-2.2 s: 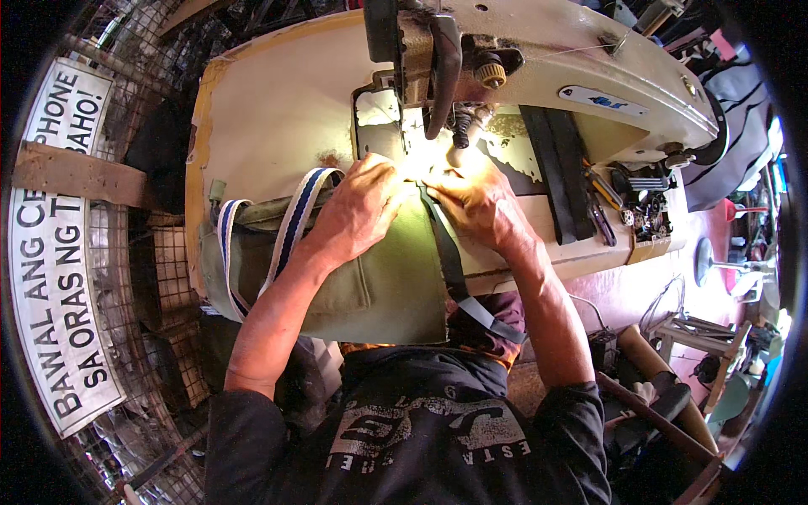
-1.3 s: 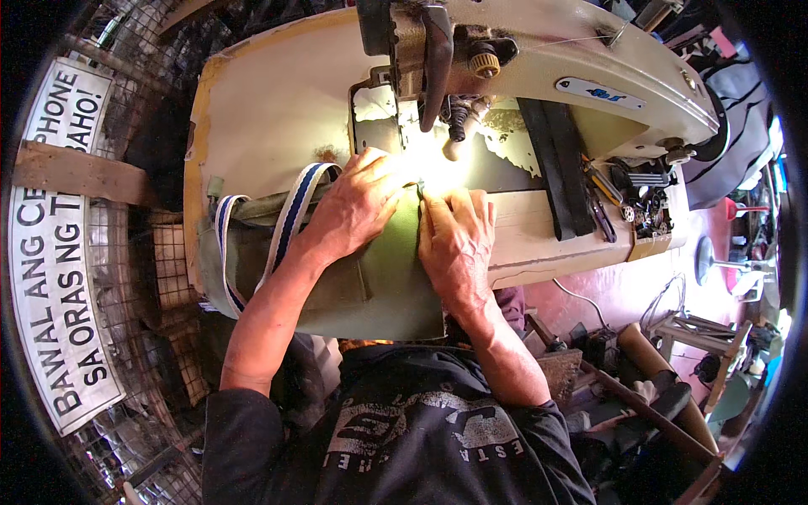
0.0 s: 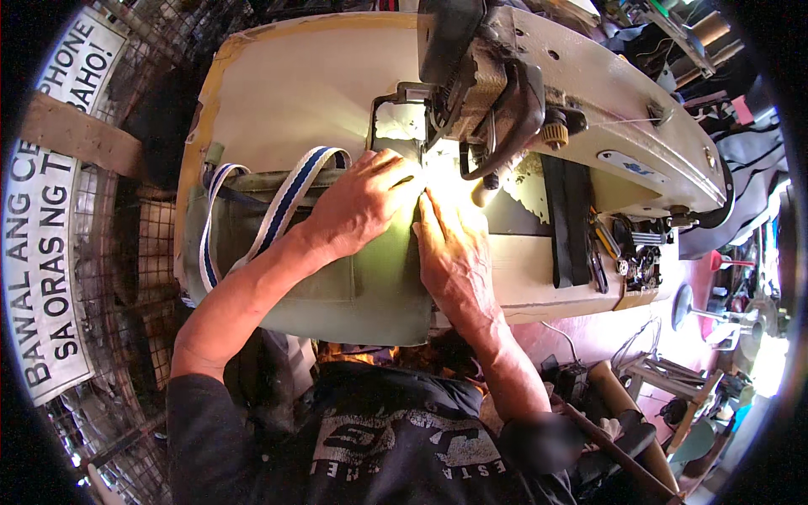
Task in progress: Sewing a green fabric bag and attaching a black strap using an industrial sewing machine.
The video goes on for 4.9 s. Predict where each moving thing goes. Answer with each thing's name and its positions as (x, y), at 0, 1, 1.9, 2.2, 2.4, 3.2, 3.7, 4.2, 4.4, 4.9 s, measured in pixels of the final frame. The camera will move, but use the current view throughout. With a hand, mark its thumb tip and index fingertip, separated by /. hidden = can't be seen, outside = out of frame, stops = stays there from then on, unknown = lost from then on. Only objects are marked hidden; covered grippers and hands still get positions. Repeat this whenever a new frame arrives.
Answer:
long black strap: (420, 208) (420, 196) (450, 316) (457, 312) (447, 275) (449, 271) (451, 270) (448, 269) (448, 267) (442, 255)
left hand: (405, 204)/(423, 182) (406, 186)/(420, 164) (402, 188)/(418, 166) (407, 187)/(419, 168) stops
right hand: (421, 232)/(427, 199) (427, 214)/(429, 187) (427, 210)/(430, 183) (430, 212)/(433, 183) (479, 213)/(477, 194) (542, 247)/(540, 250) (629, 252)/(641, 235) (628, 249)/(631, 235) (627, 250)/(631, 236) (472, 243)/(502, 220)

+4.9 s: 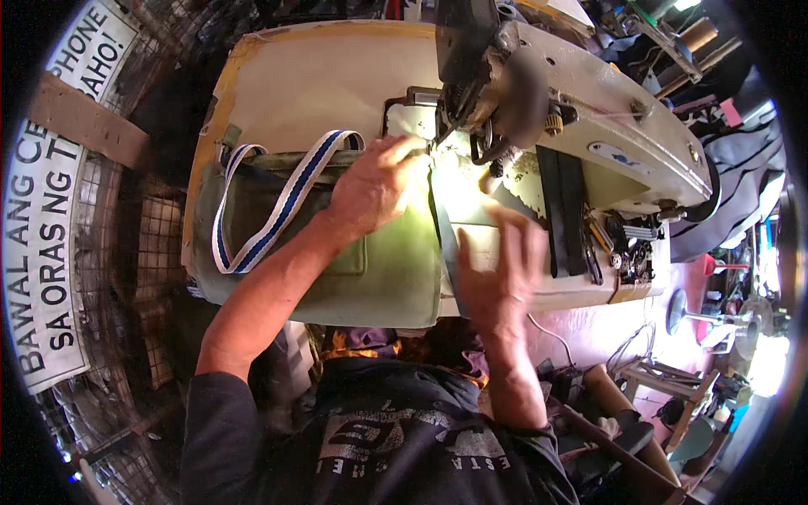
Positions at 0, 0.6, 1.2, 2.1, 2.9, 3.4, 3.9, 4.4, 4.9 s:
green fabric bag with striped handles: (331, 259) (322, 242) (329, 244) (335, 252) (334, 250) (329, 248) (329, 246) (328, 239) (323, 232)
long black strap: (447, 246) (448, 205) (441, 222) (428, 217) (425, 214) (427, 203) (427, 197) (447, 263) (441, 256)
left hand: (419, 182)/(427, 161) (415, 276)/(417, 255) (413, 265)/(427, 238) (409, 196)/(416, 178) (417, 194)/(430, 173) (416, 194)/(423, 181) (413, 184)/(418, 173) (424, 333)/(427, 291) (406, 317)/(415, 303)
right hand: (476, 234)/(504, 211) (460, 216)/(462, 206) (453, 223)/(448, 207) (432, 236)/(434, 222) (434, 234)/(431, 210) (440, 226)/(436, 212) (434, 206)/(435, 189) (445, 282)/(467, 249) (443, 268)/(453, 248)

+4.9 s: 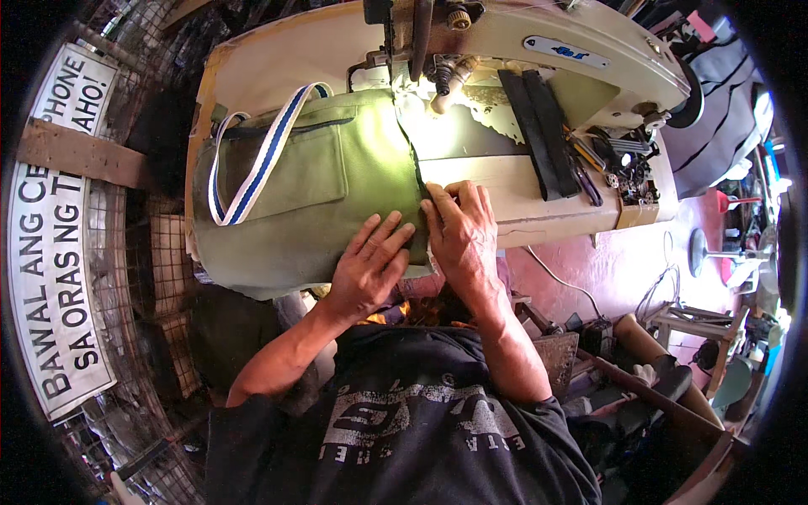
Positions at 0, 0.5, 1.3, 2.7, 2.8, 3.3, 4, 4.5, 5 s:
long black strap: (424, 196) (428, 207) (417, 197) (417, 193) (415, 190) (415, 185) stops
left hand: (401, 263)/(406, 246) (394, 255)/(397, 237) (398, 245)/(401, 225) (387, 204)/(400, 205) (375, 185)/(385, 186) (391, 179)/(416, 156) (386, 182)/(406, 160) (386, 188)/(408, 173) (383, 187)/(405, 166)
right hand: (428, 207)/(435, 186) (442, 213)/(438, 200) (426, 225)/(426, 199) (423, 229)/(421, 203) (423, 229)/(422, 203) (428, 234)/(423, 202) (434, 243)/(428, 199) (427, 235)/(425, 200) (428, 242)/(425, 200)

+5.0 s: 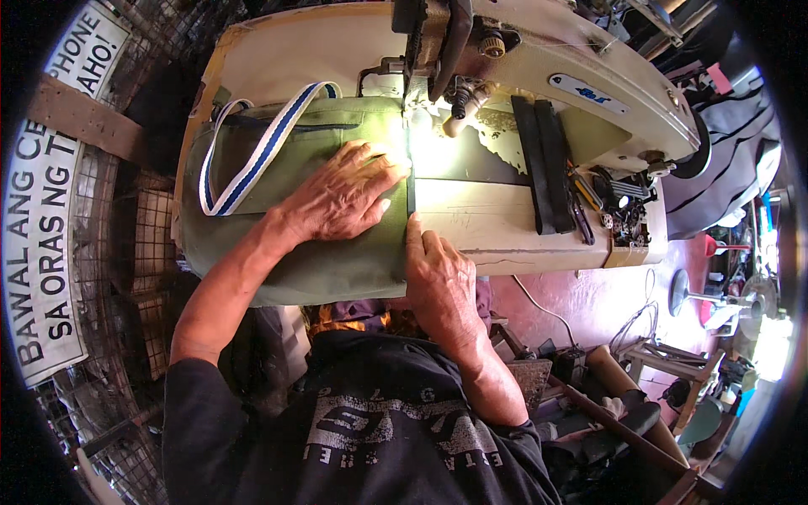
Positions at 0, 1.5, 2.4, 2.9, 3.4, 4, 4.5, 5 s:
green fabric bag with striped handles: (295, 192) (294, 190) (297, 178) (298, 168) (305, 165) (304, 164) (289, 157) (290, 156)
long black strap: (410, 197) (408, 172) (408, 149) (404, 140) (439, 248) (438, 277) (417, 232) (449, 239)
left hand: (379, 198)/(404, 180) (391, 174)/(403, 159) (391, 158)/(402, 145) (391, 152)/(401, 141) (388, 198)/(404, 168) (349, 242)/(364, 216) (304, 190)/(313, 183) (306, 197)/(318, 187)
right hand: (418, 261)/(420, 218) (417, 218)/(415, 198) (414, 196)/(412, 167) (413, 179)/(412, 153) (450, 299)/(480, 266) (484, 410)/(489, 387) (402, 251)/(450, 205) (495, 321)/(477, 280)

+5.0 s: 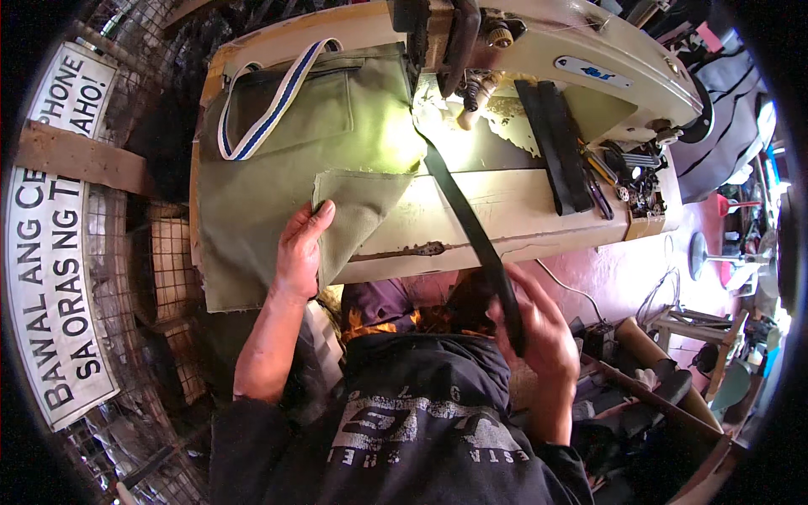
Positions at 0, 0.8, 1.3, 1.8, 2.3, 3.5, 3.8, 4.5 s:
green fabric bag with striped handles: (303, 168) (311, 170) (315, 184) (313, 174) (316, 171) (310, 180) stops
long black strap: (473, 231) (444, 199) (437, 200) (435, 194) (428, 186) stops
left hand: (325, 207)/(335, 194) (344, 195)/(354, 187) (399, 263)/(422, 234) (408, 207)/(416, 177) (408, 188)/(429, 155) (415, 192)/(432, 162) (414, 195)/(428, 165) (415, 201)/(431, 177)
right hand: (528, 306)/(505, 268) (460, 218)/(464, 193) (447, 222)/(447, 201) (437, 226)/(441, 200) (445, 245)/(442, 202) (437, 240)/(435, 206) stops

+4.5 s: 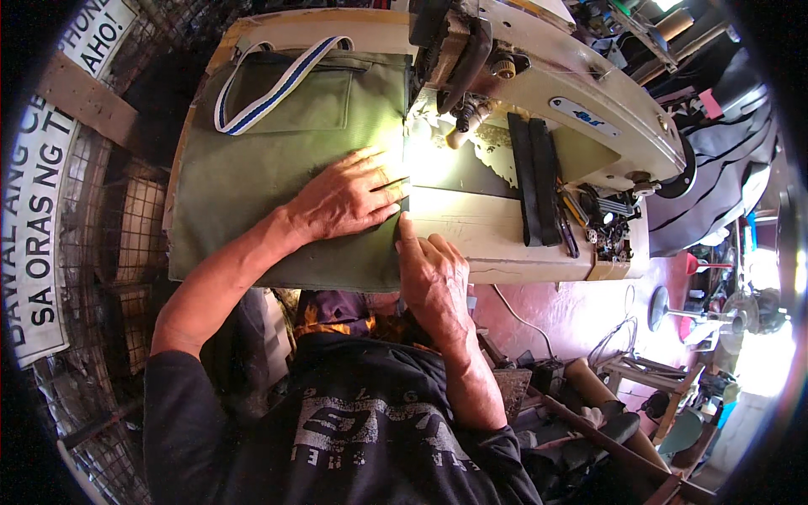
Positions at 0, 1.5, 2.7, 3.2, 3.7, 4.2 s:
green fabric bag with striped handles: (293, 164) (298, 127) (300, 135) (303, 134) (306, 140) (306, 139)
long black strap: (405, 199) (402, 155) (414, 226) (411, 228) (408, 219) (408, 216)
left hand: (391, 209)/(411, 189) (390, 169)/(403, 154) (400, 200)/(422, 169) (397, 205)/(421, 179) (395, 207)/(414, 196) (393, 214)/(412, 201)
right hand: (405, 250)/(408, 218) (411, 200)/(405, 168) (413, 258)/(426, 228) (417, 259)/(421, 229) (414, 260)/(417, 229) (409, 261)/(414, 231)

